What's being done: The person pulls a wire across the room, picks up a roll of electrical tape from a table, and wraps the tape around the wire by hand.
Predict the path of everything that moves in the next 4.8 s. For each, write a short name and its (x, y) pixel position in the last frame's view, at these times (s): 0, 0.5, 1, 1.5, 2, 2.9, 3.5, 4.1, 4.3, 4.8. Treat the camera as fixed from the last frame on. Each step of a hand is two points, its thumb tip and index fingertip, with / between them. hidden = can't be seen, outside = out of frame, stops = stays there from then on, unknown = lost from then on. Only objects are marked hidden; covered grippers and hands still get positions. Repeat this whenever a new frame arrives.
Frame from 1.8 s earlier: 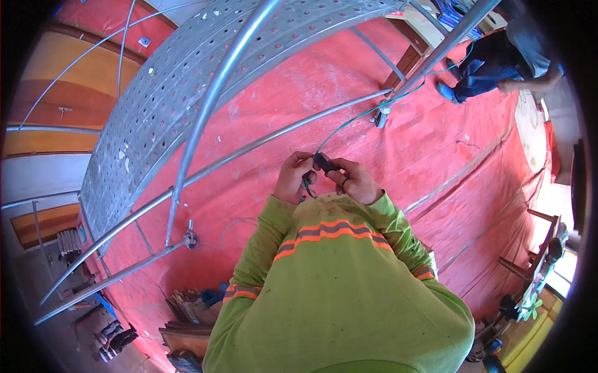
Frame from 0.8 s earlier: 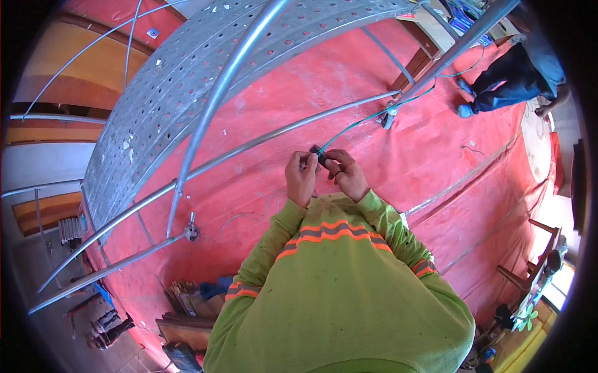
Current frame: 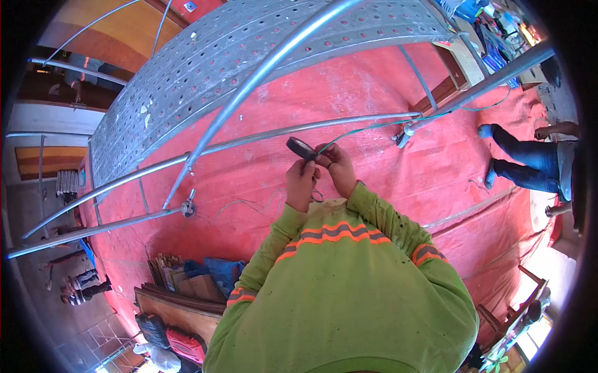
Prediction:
black electrical tape roll: (301, 148) (325, 163) (303, 149) (336, 174) (315, 145) (336, 170) (314, 144) (337, 173) (339, 177) (347, 176)
green wire: (350, 132) (380, 141) (365, 137) (358, 147) (358, 141) (364, 150) (361, 140) (363, 144) (369, 154) (381, 161)
left hand: (312, 161)/(314, 163) (322, 166)/(325, 171) (317, 167)/(321, 171) (323, 161)/(323, 167) (322, 163)/(324, 167) (326, 168)/(325, 161) (322, 164)/(325, 171) (325, 165)/(330, 161) (326, 168)/(326, 171) (337, 182)/(340, 182)
right hand: (320, 154)/(319, 150) (312, 154)/(324, 148) (299, 145)/(302, 137) (337, 163)/(336, 164) (327, 162)/(322, 146) (330, 162)/(331, 159) (328, 161)/(327, 146) (344, 164)/(344, 167) (340, 176)/(345, 174) (321, 161)/(321, 144)

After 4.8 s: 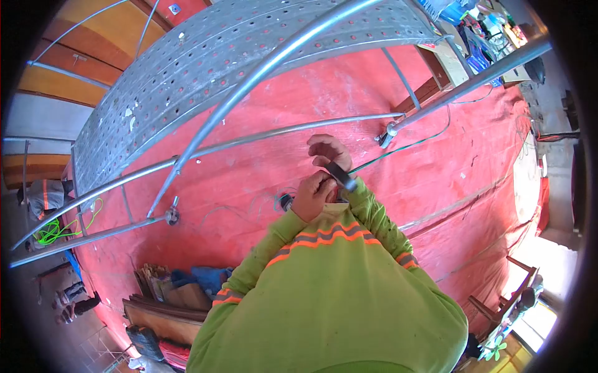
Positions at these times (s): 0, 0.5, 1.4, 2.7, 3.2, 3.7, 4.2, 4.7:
black electrical tape roll: (340, 175) (340, 184) (346, 182) (383, 129) (394, 132) (389, 127) (385, 128) (400, 110)
green wire: (374, 159) (363, 152) (379, 153) (368, 154) (373, 161) (361, 150) (360, 146) (350, 147)
left hand: (330, 181)/(333, 181) (323, 173)/(330, 169) (341, 175)/(332, 178) (359, 163)/(370, 183) (355, 166)/(363, 177) (346, 160)/(346, 158) (348, 158)/(350, 151) (318, 179)/(323, 177)
right hand: (314, 161)/(314, 144) (348, 168)/(342, 170) (344, 187)/(347, 183) (387, 128)/(385, 128) (400, 131)/(397, 131) (389, 124)/(390, 126) (386, 123)/(387, 126) (404, 104)/(407, 110)

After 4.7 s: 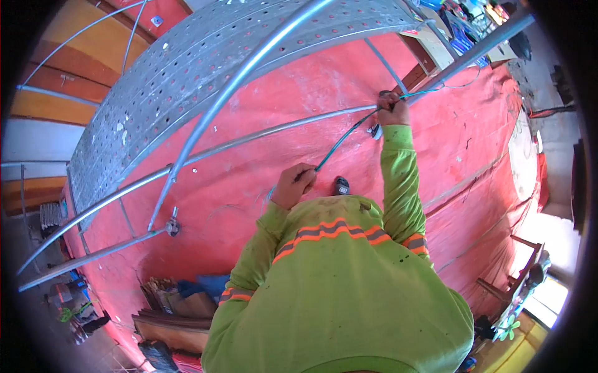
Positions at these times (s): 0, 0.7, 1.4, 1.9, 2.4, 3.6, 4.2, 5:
black electrical tape roll: (388, 98) (377, 107) (390, 116) (343, 179) (304, 146) (277, 212) (301, 226) (258, 241)
green wire: (341, 139) (291, 178) (332, 197) (326, 204) (268, 200) (246, 234) (252, 232) (225, 236)
left hand: (312, 173)/(317, 171) (232, 223)/(235, 218) (250, 238)/(255, 240) (272, 230)/(276, 231) (239, 238)/(242, 237) (218, 250)/(221, 250) (208, 245)/(212, 246) (197, 237)/(205, 229)
right hand: (391, 91)/(395, 97) (371, 109)/(369, 109) (397, 108)/(391, 108) (364, 174)/(350, 177) (319, 139)/(306, 149) (273, 213)/(278, 213) (292, 223)/(297, 221) (244, 236)/(255, 239)

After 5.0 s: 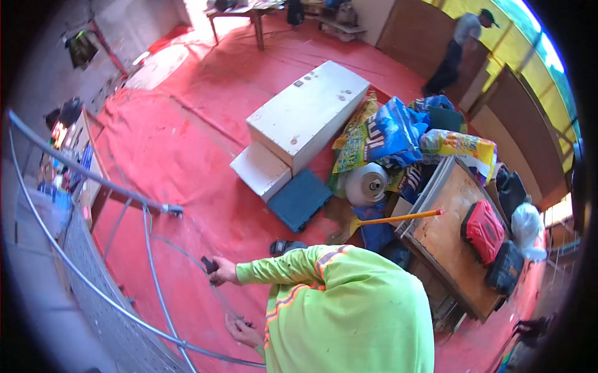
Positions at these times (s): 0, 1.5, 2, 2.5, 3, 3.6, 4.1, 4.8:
black electrical tape roll: (209, 266) (193, 259) (191, 255) (194, 266) (200, 256) (212, 282) (244, 319) (247, 321)
green wire: (220, 295) (223, 290) (217, 288) (228, 296) (234, 296) (211, 303) (214, 305) (216, 307)
left hand: (237, 321)/(226, 315) (243, 316)/(237, 313) (229, 305)/(229, 305) (251, 319)/(257, 315) (255, 326)/(250, 324) (243, 330)/(247, 328) (239, 328)/(239, 325) (241, 331)/(240, 330)
right hand: (209, 279)/(210, 269) (197, 265)/(194, 260) (191, 263)/(192, 257) (196, 272)/(194, 268) (199, 261)/(199, 258) (219, 287)/(218, 285) (250, 321)/(247, 315) (254, 325)/(253, 319)

